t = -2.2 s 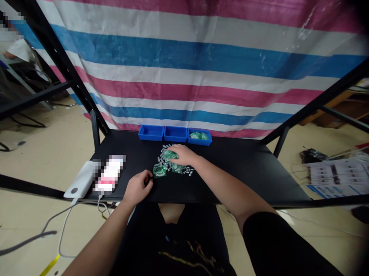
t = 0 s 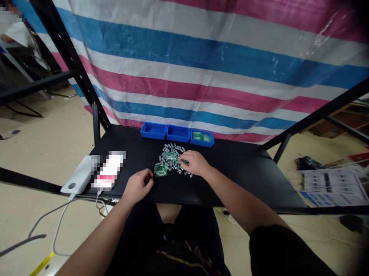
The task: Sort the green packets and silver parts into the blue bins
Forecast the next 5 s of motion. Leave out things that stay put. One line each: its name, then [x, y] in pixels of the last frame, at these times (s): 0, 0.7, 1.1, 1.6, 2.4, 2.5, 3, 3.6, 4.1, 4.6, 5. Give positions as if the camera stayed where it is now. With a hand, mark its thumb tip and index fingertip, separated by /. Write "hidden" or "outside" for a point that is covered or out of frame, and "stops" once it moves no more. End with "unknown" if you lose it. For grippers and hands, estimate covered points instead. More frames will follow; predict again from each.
green packet: [172, 157] [172, 157] [172, 159] [213, 130] hidden hidden hidden hidden hidden hidden hidden
green packet: [160, 170] [160, 170] [160, 170] [160, 170] [160, 172] [160, 173] [199, 136] hidden hidden hidden hidden
pile of small silver parts: [174, 159] [174, 159] [174, 159] [174, 159] [174, 159] [174, 159] [174, 159] [174, 159] [174, 159] [174, 157] [177, 151]
left hand: [151, 179]/[152, 178] [151, 179]/[152, 178] [151, 179]/[152, 178] [152, 179]/[152, 178] [151, 179]/[152, 178] [151, 179]/[152, 178] [151, 179]/[152, 178] [151, 179]/[152, 178] [156, 181]/[155, 171] [173, 171]/[166, 145] [175, 163]/[172, 141]
right hand: [182, 161]/[178, 161] [202, 139]/[201, 136] [171, 161]/[167, 157] [210, 133]/[208, 129] [161, 179]/[157, 170] [161, 177]/[157, 172] [199, 140]/[194, 137] [196, 146]/[195, 141] [180, 181]/[191, 159] [173, 165]/[180, 147] [175, 158]/[176, 147]

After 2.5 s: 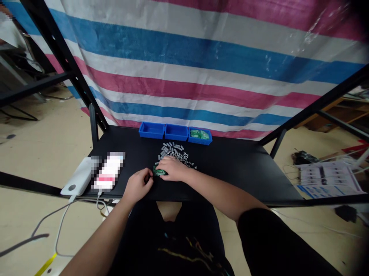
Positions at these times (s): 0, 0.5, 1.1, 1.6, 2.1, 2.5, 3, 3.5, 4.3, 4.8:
green packet: [160, 172] [197, 134] hidden hidden hidden hidden hidden hidden hidden hidden
pile of small silver parts: [175, 154] [175, 154] [175, 154] [175, 154] [174, 156] [176, 149] [180, 149] [177, 151] stops
left hand: [152, 177]/[152, 177] [151, 177]/[152, 177] [151, 177]/[152, 177] [156, 180]/[155, 170] [172, 169]/[165, 144] [174, 162]/[171, 140] [176, 151]/[176, 143] [169, 145]/[170, 144] [161, 131]/[161, 131] [169, 134]/[169, 134]
right hand: [161, 176]/[157, 171] [197, 138]/[192, 136] [194, 144]/[194, 139] [180, 179]/[190, 157] [172, 164]/[179, 145] [174, 156]/[175, 146] [178, 154]/[177, 145] [183, 148]/[179, 144] [183, 143]/[183, 141] [181, 143]/[179, 141]

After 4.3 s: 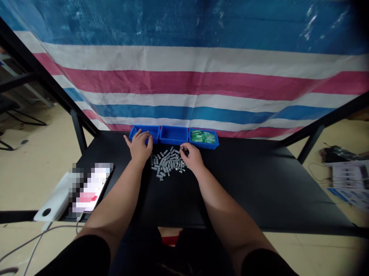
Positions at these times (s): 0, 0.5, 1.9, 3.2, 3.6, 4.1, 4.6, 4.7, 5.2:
left hand: [153, 138]/[154, 137] [162, 141]/[163, 140] [171, 153]/[175, 146] [159, 142]/[161, 142] [161, 145]/[165, 142] [172, 153]/[174, 151] [149, 138]/[151, 137] [150, 139]/[152, 137] [163, 146]/[167, 139]
right hand: [181, 150]/[181, 148] [178, 151]/[176, 148] [178, 155]/[173, 152] [171, 155]/[170, 149] [176, 154]/[173, 153] [177, 154]/[175, 153] [190, 156]/[181, 151] [189, 156]/[181, 151] [187, 153]/[183, 150]

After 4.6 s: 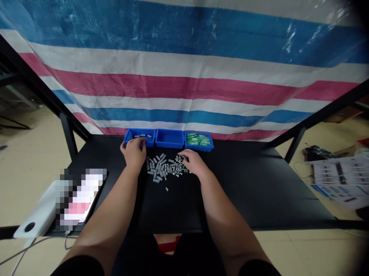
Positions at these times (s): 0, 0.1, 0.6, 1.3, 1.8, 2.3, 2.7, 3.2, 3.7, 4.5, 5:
left hand: [144, 141]/[146, 140] [145, 142]/[147, 141] [159, 149]/[162, 142] [157, 151]/[162, 143] [157, 151]/[162, 143] [167, 157]/[171, 152] [168, 154]/[170, 154] [165, 145]/[167, 142] [158, 151]/[160, 148] [161, 154]/[162, 154] [161, 148]/[164, 148]
right hand: [185, 158]/[177, 154] [184, 159]/[177, 154] [182, 156]/[179, 153] [178, 139]/[175, 136] [175, 153]/[175, 151] [179, 145]/[177, 143] [187, 159]/[183, 157] [183, 147]/[180, 145] [178, 147]/[174, 145] [169, 155]/[166, 156] [169, 154]/[166, 154]

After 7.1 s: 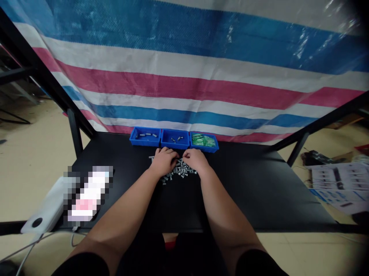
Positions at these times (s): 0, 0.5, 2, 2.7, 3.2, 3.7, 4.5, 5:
left hand: [176, 161]/[179, 158] [172, 158]/[174, 157] [167, 150]/[169, 143] [167, 144]/[166, 143] stops
right hand: [185, 158]/[183, 158] [187, 146]/[185, 143] [183, 144]/[181, 139] [182, 151]/[179, 149] [178, 157]/[174, 157] [179, 155]/[174, 154] [183, 160]/[179, 160] [180, 159]/[178, 158]

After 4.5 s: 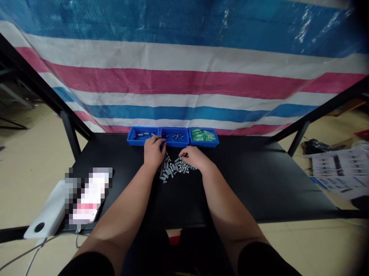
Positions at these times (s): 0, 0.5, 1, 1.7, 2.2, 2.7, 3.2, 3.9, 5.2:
right hand: [183, 157]/[179, 157] [180, 155]/[178, 154] [181, 143]/[179, 141] [183, 141]/[180, 137] [185, 159]/[180, 159] [182, 142]/[178, 139] [185, 155]/[183, 155] [180, 153]/[176, 152] [179, 145]/[176, 143]

